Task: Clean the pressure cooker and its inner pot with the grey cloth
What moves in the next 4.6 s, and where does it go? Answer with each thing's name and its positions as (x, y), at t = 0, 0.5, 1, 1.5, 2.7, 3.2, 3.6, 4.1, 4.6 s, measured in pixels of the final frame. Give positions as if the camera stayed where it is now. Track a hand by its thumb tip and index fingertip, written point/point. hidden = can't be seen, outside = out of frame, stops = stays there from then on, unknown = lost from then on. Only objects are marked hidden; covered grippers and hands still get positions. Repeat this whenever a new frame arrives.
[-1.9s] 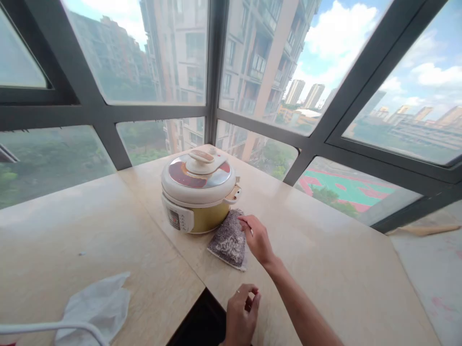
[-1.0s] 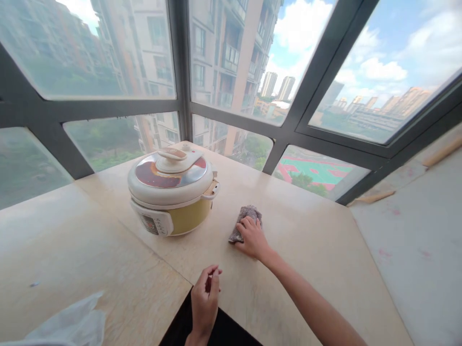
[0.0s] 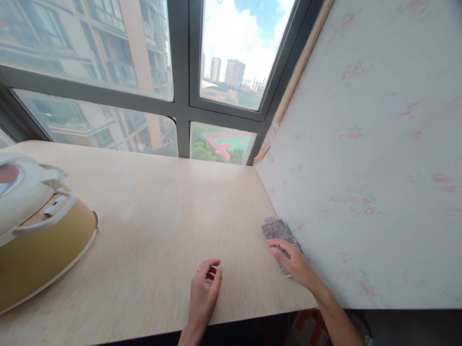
grey cloth: (283, 244) (272, 245) stops
yellow and white pressure cooker body: (40, 245) (40, 245) (40, 245) (40, 245) (40, 245) (40, 245) (40, 245) (40, 245) (0, 273)
white and maroon cooker lid: (18, 190) (18, 190) (18, 190) (18, 190) (18, 190) (18, 190) (18, 190) (18, 190) outside
left hand: (221, 268)/(220, 265) (224, 263)/(224, 258) (217, 264)/(216, 261) (215, 261)/(212, 265) (181, 280)/(184, 279) (114, 295)/(124, 296) unknown
right hand: (273, 252)/(268, 248) (228, 256)/(219, 256) (215, 259)/(206, 261) (214, 261)/(204, 264) (182, 277)/(176, 277) (156, 259)/(156, 267) (103, 232)/(119, 236) (80, 220)/(93, 220) (55, 208)/(54, 227)

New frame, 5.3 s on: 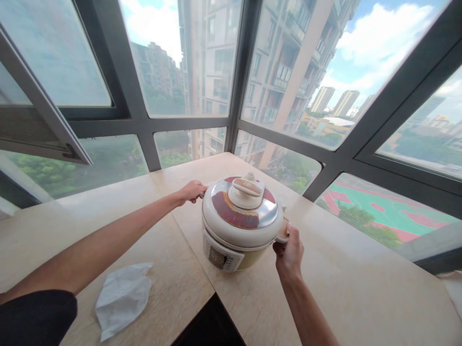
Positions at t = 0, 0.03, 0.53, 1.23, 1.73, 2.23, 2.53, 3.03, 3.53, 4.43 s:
yellow and white pressure cooker body: (240, 245) (246, 250) (327, 317) (328, 316) (318, 311) (318, 315) stops
white and maroon cooker lid: (243, 207) (248, 209) (347, 270) (353, 269) (371, 277) (351, 271) (348, 269) stops
left hand: (213, 192)/(204, 194) (216, 194)/(208, 196) (284, 224)/(277, 221) (288, 222)/(282, 230) (285, 223)/(278, 235) (284, 222)/(278, 235) stops
right hand: (287, 223)/(287, 234) (293, 227)/(292, 237) (436, 325)/(425, 318) outside/(460, 345) (410, 260)/(411, 245) (332, 232)/(349, 232) (330, 234)/(347, 233) (331, 238)/(345, 232) (335, 228)/(347, 228) (343, 222)/(350, 226)

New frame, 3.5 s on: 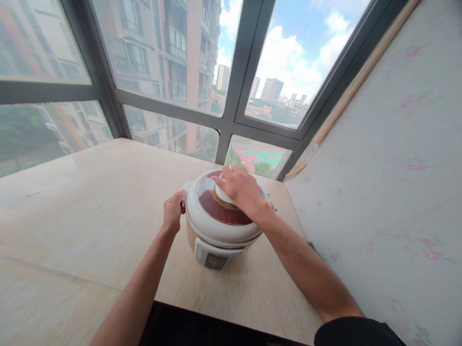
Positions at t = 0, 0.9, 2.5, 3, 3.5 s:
yellow and white pressure cooker body: (224, 244) (223, 246) (223, 232) (225, 229) (227, 226)
white and maroon cooker lid: (226, 202) (226, 202) (265, 156) (270, 185) (270, 193)
right hand: (213, 179)/(224, 176) (218, 172)/(227, 173) (264, 139)/(270, 149) (268, 169)/(273, 172) (268, 180)/(273, 181)

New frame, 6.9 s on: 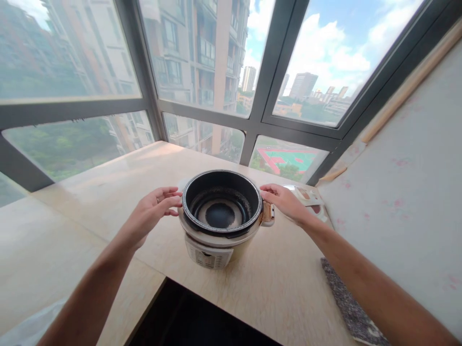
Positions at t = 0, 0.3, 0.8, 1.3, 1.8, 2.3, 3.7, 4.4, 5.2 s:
grey cloth: (350, 306) (350, 306) (350, 306) (350, 306) (350, 306) (350, 306) (351, 304) outside (317, 291)
black and copper inner pot: (222, 203) (222, 202) (223, 201) (238, 185) (436, 245) (362, 276) (306, 238) stops
left hand: (184, 196)/(180, 191) (179, 198)/(178, 193) (167, 196)/(178, 191) (162, 170)/(173, 155) (303, 207)/(309, 183) (299, 271)/(291, 251) (273, 269)/(271, 264) outside/(320, 335) outside/(350, 314)
right hand: (259, 192)/(257, 191) (257, 192)/(256, 196) (259, 193)/(257, 190) (285, 175)/(283, 167) outside (401, 270)/(394, 258) (349, 263)/(349, 257) outside (330, 336)/(338, 294)

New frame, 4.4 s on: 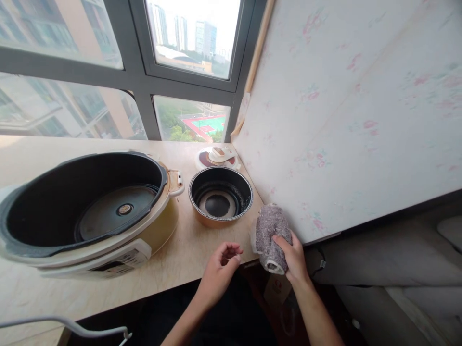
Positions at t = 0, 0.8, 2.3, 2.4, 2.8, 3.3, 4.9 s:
grey cloth: (272, 237) (229, 231) (128, 161) (132, 165) (152, 183) (107, 220) (21, 206)
left hand: (241, 256)/(240, 250) (258, 283)/(235, 232) (142, 174)/(120, 169) unknown
right hand: (273, 234)/(276, 228) (229, 255)/(235, 221) (158, 174)/(161, 167) (161, 170)/(163, 165) (164, 165)/(164, 165) (164, 169)/(160, 172) (166, 171)/(160, 173)

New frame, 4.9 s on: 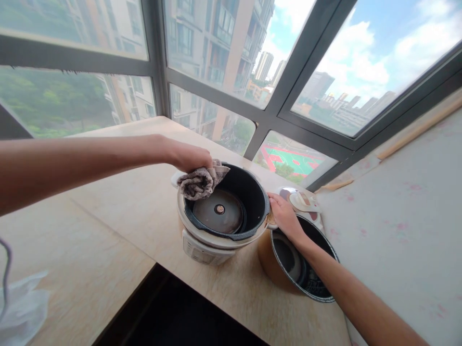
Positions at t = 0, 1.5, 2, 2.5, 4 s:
grey cloth: (201, 181) (234, 210) (216, 215) (234, 194) (219, 188)
left hand: (198, 178)/(203, 184) (230, 216)/(248, 214) (201, 206)/(221, 207) (234, 196)/(240, 188) (224, 188)/(226, 185)

